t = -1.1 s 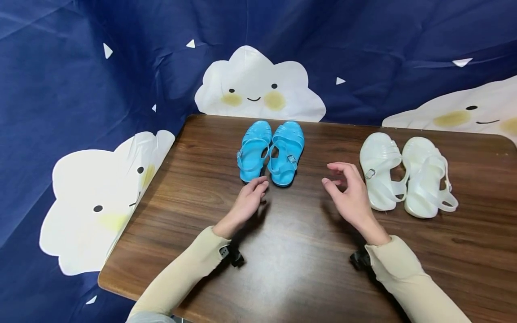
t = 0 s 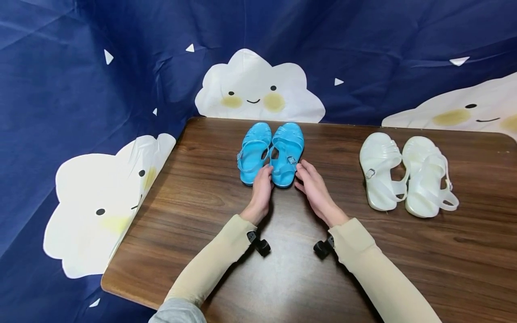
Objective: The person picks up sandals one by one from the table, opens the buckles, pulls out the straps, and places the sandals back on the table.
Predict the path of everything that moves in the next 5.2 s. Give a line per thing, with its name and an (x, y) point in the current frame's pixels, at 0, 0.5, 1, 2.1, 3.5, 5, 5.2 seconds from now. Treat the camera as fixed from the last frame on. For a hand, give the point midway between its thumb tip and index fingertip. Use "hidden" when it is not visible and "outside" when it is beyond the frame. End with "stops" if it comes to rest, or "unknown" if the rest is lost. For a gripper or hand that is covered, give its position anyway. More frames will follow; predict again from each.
blue plastic sandal: (287, 154) (287, 154) (288, 154) (299, 164) (305, 189) (304, 198) (304, 198)
left hand: (277, 165) (279, 166) (281, 165) (293, 177) (297, 202) (295, 214) (295, 213)
right hand: (306, 162) (305, 163) (302, 166) (316, 175) (323, 200) (321, 213) (322, 212)

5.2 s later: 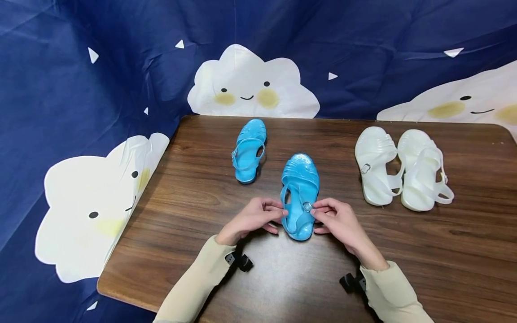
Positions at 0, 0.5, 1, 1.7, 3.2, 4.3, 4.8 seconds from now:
left hand: (292, 210) (291, 196) (307, 208) (312, 214) (313, 210) stops

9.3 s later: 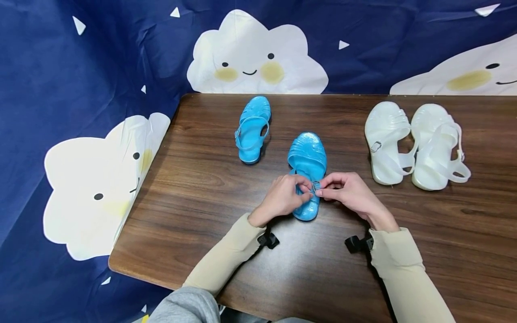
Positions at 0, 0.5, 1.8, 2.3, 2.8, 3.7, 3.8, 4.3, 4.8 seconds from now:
left hand: (317, 193) (320, 194) (320, 195) (320, 194) (321, 189) (320, 181) stops

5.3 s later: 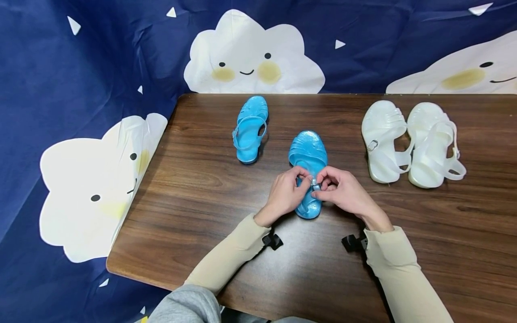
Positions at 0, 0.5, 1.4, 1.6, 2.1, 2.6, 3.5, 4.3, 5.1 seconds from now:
left hand: (316, 177) (315, 176) (318, 179) (317, 178) (317, 178) (315, 176) (312, 173) (303, 167) (312, 174)

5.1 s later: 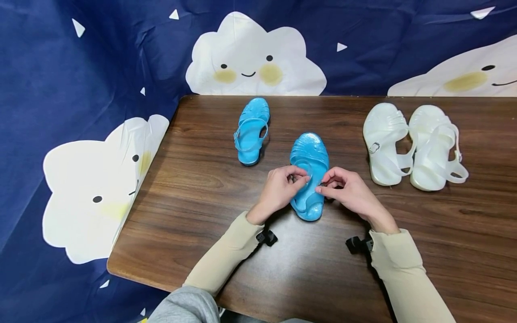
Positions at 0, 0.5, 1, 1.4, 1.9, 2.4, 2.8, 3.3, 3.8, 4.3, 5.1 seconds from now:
blue plastic sandal: (309, 175) (309, 175) (309, 175) (309, 176) (309, 176) (308, 176) (309, 176) (305, 167) (303, 156) (302, 146) (301, 133)
left hand: (314, 177) (315, 178) (315, 177) (305, 172) (298, 180) (305, 189) (305, 191) (303, 182) (301, 170) (298, 161) (298, 157)
right hand: (325, 186) (324, 186) (324, 186) (326, 185) (335, 187) (327, 196) (326, 196) (323, 187) (322, 177) (320, 174) (314, 172)

